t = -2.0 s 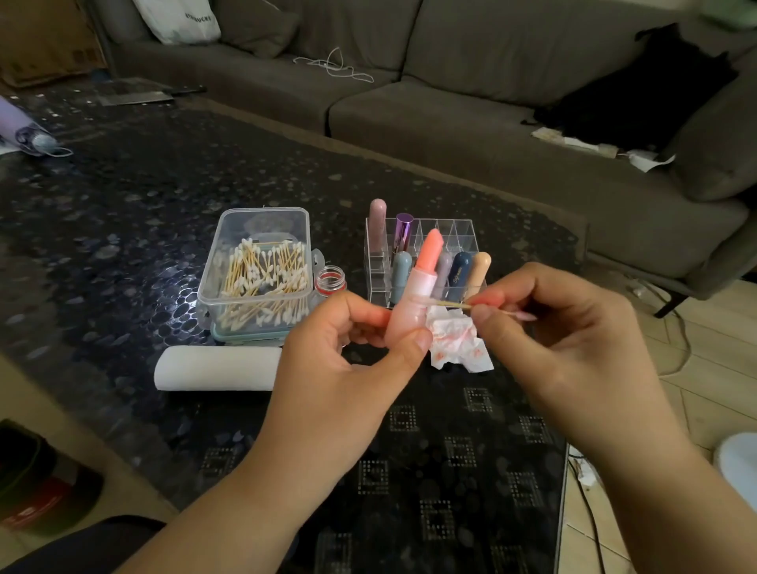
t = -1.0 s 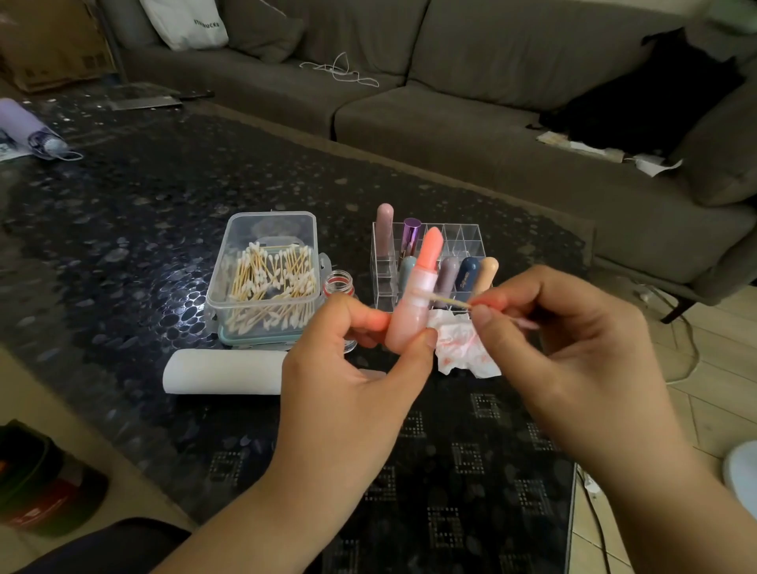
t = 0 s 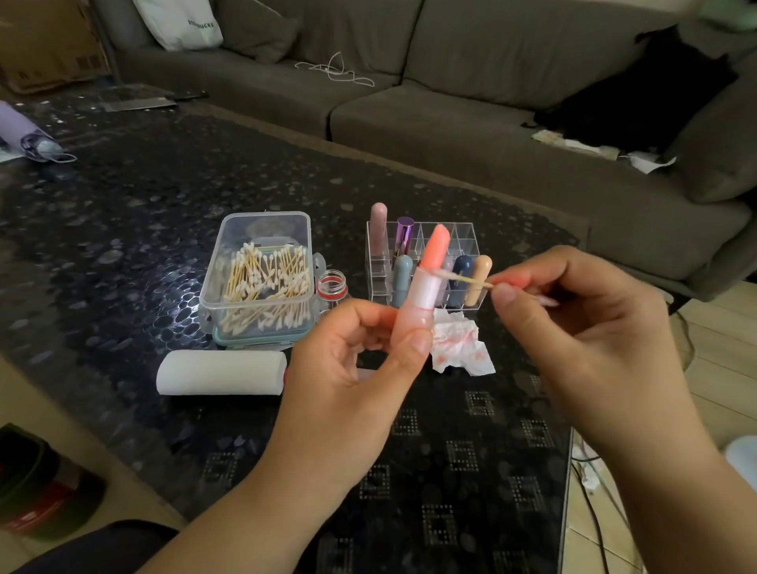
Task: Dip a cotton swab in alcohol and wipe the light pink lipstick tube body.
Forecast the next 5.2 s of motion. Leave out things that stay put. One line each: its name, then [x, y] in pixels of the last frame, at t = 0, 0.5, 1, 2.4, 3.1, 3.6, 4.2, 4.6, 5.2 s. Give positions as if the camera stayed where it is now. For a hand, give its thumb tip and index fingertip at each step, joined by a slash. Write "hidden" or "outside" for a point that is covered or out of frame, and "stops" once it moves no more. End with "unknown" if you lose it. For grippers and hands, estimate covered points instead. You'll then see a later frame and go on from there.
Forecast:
cotton swab: [492, 286] [488, 301] [491, 306] [436, 337] [455, 305] [487, 290] stops
left hand: [437, 339]/[430, 319] [431, 338]/[445, 310] [438, 342]/[452, 320] [405, 325]/[435, 352] [414, 330]/[424, 310] [422, 342]/[434, 318] [422, 344]/[418, 324] [439, 336]/[421, 321] [429, 348]/[424, 324]
right hand: [485, 298]/[489, 306] [481, 305]/[487, 316] [488, 304]/[491, 323] [443, 351]/[416, 344] [459, 319]/[449, 311] [482, 300]/[479, 297] [490, 298]/[488, 306] [481, 285]/[482, 306] [486, 287]/[478, 295]

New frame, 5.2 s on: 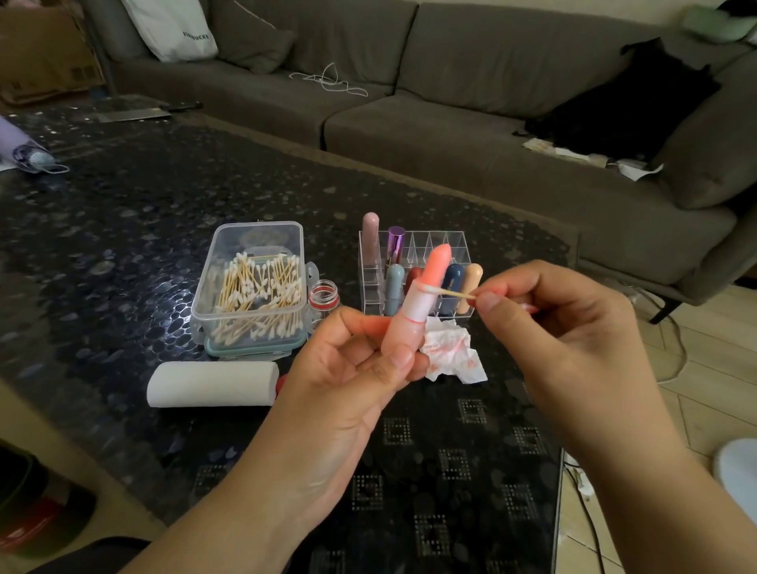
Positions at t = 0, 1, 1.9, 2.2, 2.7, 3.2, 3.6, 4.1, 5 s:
light pink lipstick tube: [418, 304] [415, 301] [412, 298] [412, 302] [414, 304] [416, 305] [419, 307] [406, 300] [393, 300]
cotton swab: [477, 298] [472, 305] [467, 314] [464, 318] [467, 312] [472, 296] [473, 312] [461, 318] [450, 313]
left hand: [418, 358]/[412, 334] [424, 350]/[418, 345] [406, 332]/[442, 330] [406, 339]/[457, 336] [410, 337]/[451, 335] [410, 338]/[449, 337] [410, 341]/[422, 334] [415, 343]/[414, 341] [404, 358]/[395, 338]
right hand: [473, 298]/[465, 305] [468, 306]/[466, 322] [464, 312]/[461, 325] [462, 317]/[464, 336] [462, 314]/[466, 332] [470, 304]/[468, 322] [465, 316]/[472, 335] [451, 320]/[460, 337] [443, 324]/[449, 334]

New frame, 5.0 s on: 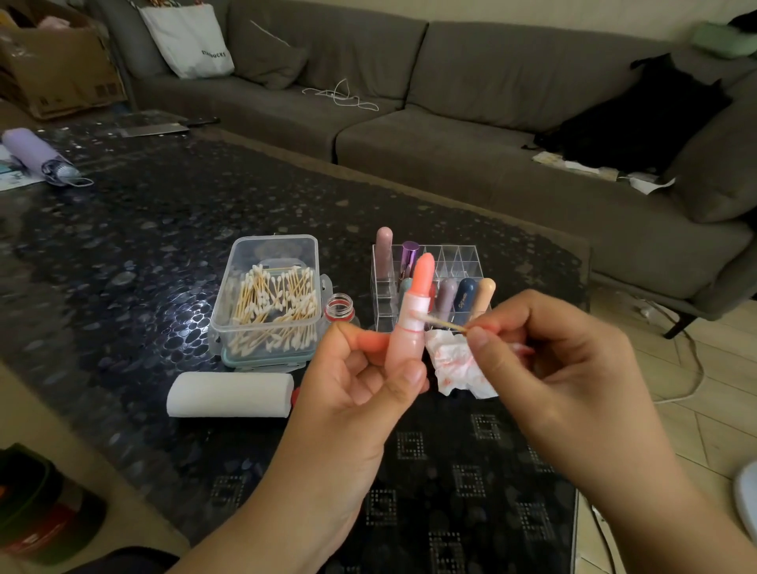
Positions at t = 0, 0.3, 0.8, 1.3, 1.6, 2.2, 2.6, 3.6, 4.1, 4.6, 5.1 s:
light pink lipstick tube: [413, 317] [408, 313] [419, 312] [422, 311] [419, 310] [412, 316] [413, 315] [429, 320] [424, 320] [422, 320] [421, 314]
cotton swab: [470, 331] [463, 329] [462, 326] [476, 329] [474, 328] [478, 333] [479, 331] [480, 328] [478, 319] [479, 319] [473, 334]
left hand: [423, 374]/[415, 354] [435, 352]/[396, 347] [431, 348]/[418, 342] [412, 356]/[451, 348] [413, 354]/[456, 346] [416, 349]/[454, 350] [414, 350]/[443, 355] [423, 345]/[467, 360] [424, 361]/[435, 378] [424, 363]/[433, 376] [408, 346]/[460, 349]
right hand: [463, 342]/[468, 351] [460, 339]/[461, 353] [461, 335]/[455, 341] [469, 330]/[464, 341] [470, 330]/[457, 348] [476, 330]/[463, 336] [476, 329]/[467, 333] [474, 326]/[470, 334] [474, 321]/[468, 326] [471, 324]/[469, 334] [472, 334]/[461, 343]

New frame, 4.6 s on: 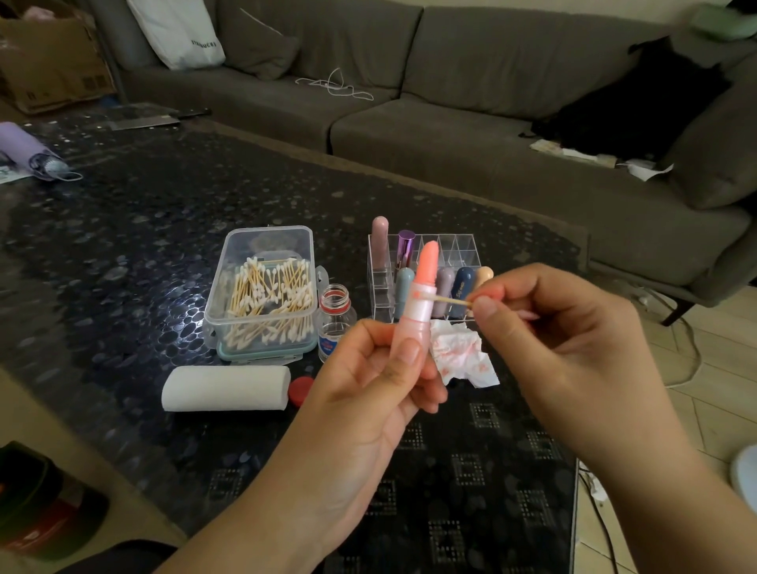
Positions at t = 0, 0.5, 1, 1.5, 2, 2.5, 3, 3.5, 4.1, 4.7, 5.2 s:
light pink lipstick tube: [418, 308] [415, 301] [410, 299] [407, 302] [424, 308] [417, 302] [415, 302] [415, 310] [412, 300] [416, 302] [392, 300]
cotton swab: [475, 305] [469, 321] [466, 323] [458, 329] [466, 329] [454, 328] [457, 329] [471, 331] [485, 323] [463, 323] [501, 317]
left hand: [420, 351]/[429, 364] [403, 334]/[457, 336] [413, 347]/[432, 337] [438, 360]/[422, 339] [409, 344]/[452, 343] [417, 334]/[422, 329] [402, 327]/[445, 339] [408, 327]/[461, 366] [399, 313]/[447, 339] [394, 320]/[447, 342] [389, 335]/[405, 315]
right hand: [468, 310]/[466, 320] [468, 320]/[457, 330] [462, 334]/[452, 322] [454, 341]/[445, 341] [462, 338]/[456, 339] [460, 335]/[443, 334] [449, 335]/[448, 339] [476, 335]/[457, 342] [473, 329]/[478, 337] [469, 332]/[453, 335] [494, 313]/[494, 333]

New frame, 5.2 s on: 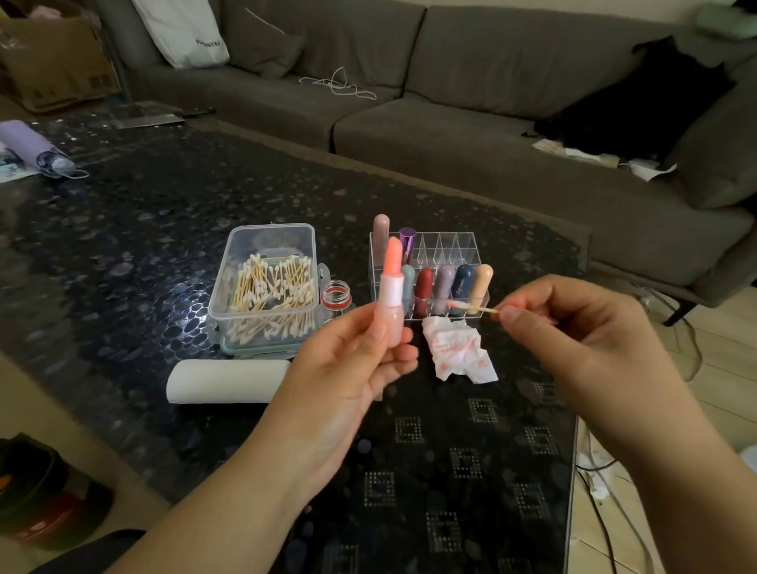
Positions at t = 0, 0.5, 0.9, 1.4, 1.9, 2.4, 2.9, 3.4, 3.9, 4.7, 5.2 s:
light pink lipstick tube: [390, 293] [429, 353] [441, 368] [439, 371] stops
cotton swab: [498, 311] [594, 352] [638, 355] [622, 364] [553, 362] [517, 360] [489, 382] [503, 392] [504, 388] [491, 372] [435, 416]
light pink lipstick cap: hidden hidden hidden hidden [378, 376] [405, 358] [408, 364] [413, 364] [411, 363] [398, 358] [372, 356]
left hand: [389, 329]/[405, 310] [437, 354]/[430, 352] [449, 380]/[433, 371] [450, 385]/[434, 350] [385, 365]/[391, 332] [417, 377]/[425, 335] [417, 390]/[433, 350] [424, 389]/[450, 349] [425, 383]/[442, 349] [408, 363]/[413, 335] [388, 350]/[381, 349]
right hand: [491, 307]/[491, 327] [537, 333]/[534, 353] [561, 335]/[559, 355] [545, 343]/[539, 362] [510, 345]/[505, 358] [485, 349]/[482, 367] [464, 377]/[463, 392] [467, 389]/[464, 398] [467, 384]/[460, 388] [468, 367]/[465, 374] [429, 408]/[438, 415]

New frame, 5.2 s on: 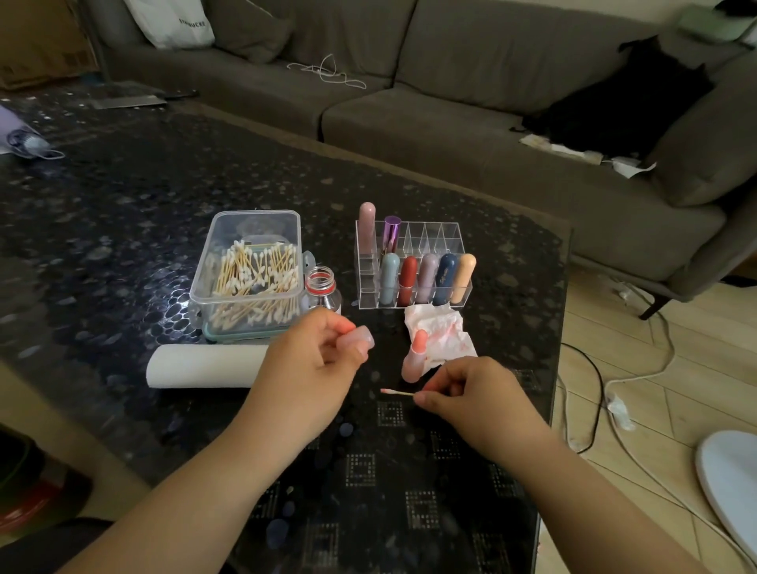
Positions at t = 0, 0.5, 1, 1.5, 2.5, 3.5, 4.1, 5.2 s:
light pink lipstick tube: [415, 357] [416, 357] [423, 339] [423, 339] [435, 361] [425, 355] [429, 357] [411, 357]
light pink lipstick cap: [355, 341] [360, 338] [352, 350] [369, 361] [366, 370] [366, 368] [365, 368] [377, 343]
left hand: [371, 335]/[364, 334] [367, 332]/[374, 332] [394, 356]/[378, 355] [441, 386]/[418, 363] [436, 388]/[440, 397] [441, 390]/[429, 366] [432, 385]/[441, 385] [369, 334]/[388, 311]
right hand: [411, 392]/[419, 399] [406, 363]/[426, 331] [411, 337]/[412, 345] [418, 352]/[405, 356] [438, 369]/[410, 364] [422, 347]/[411, 351] [432, 344]/[410, 348] [402, 375]/[399, 336]

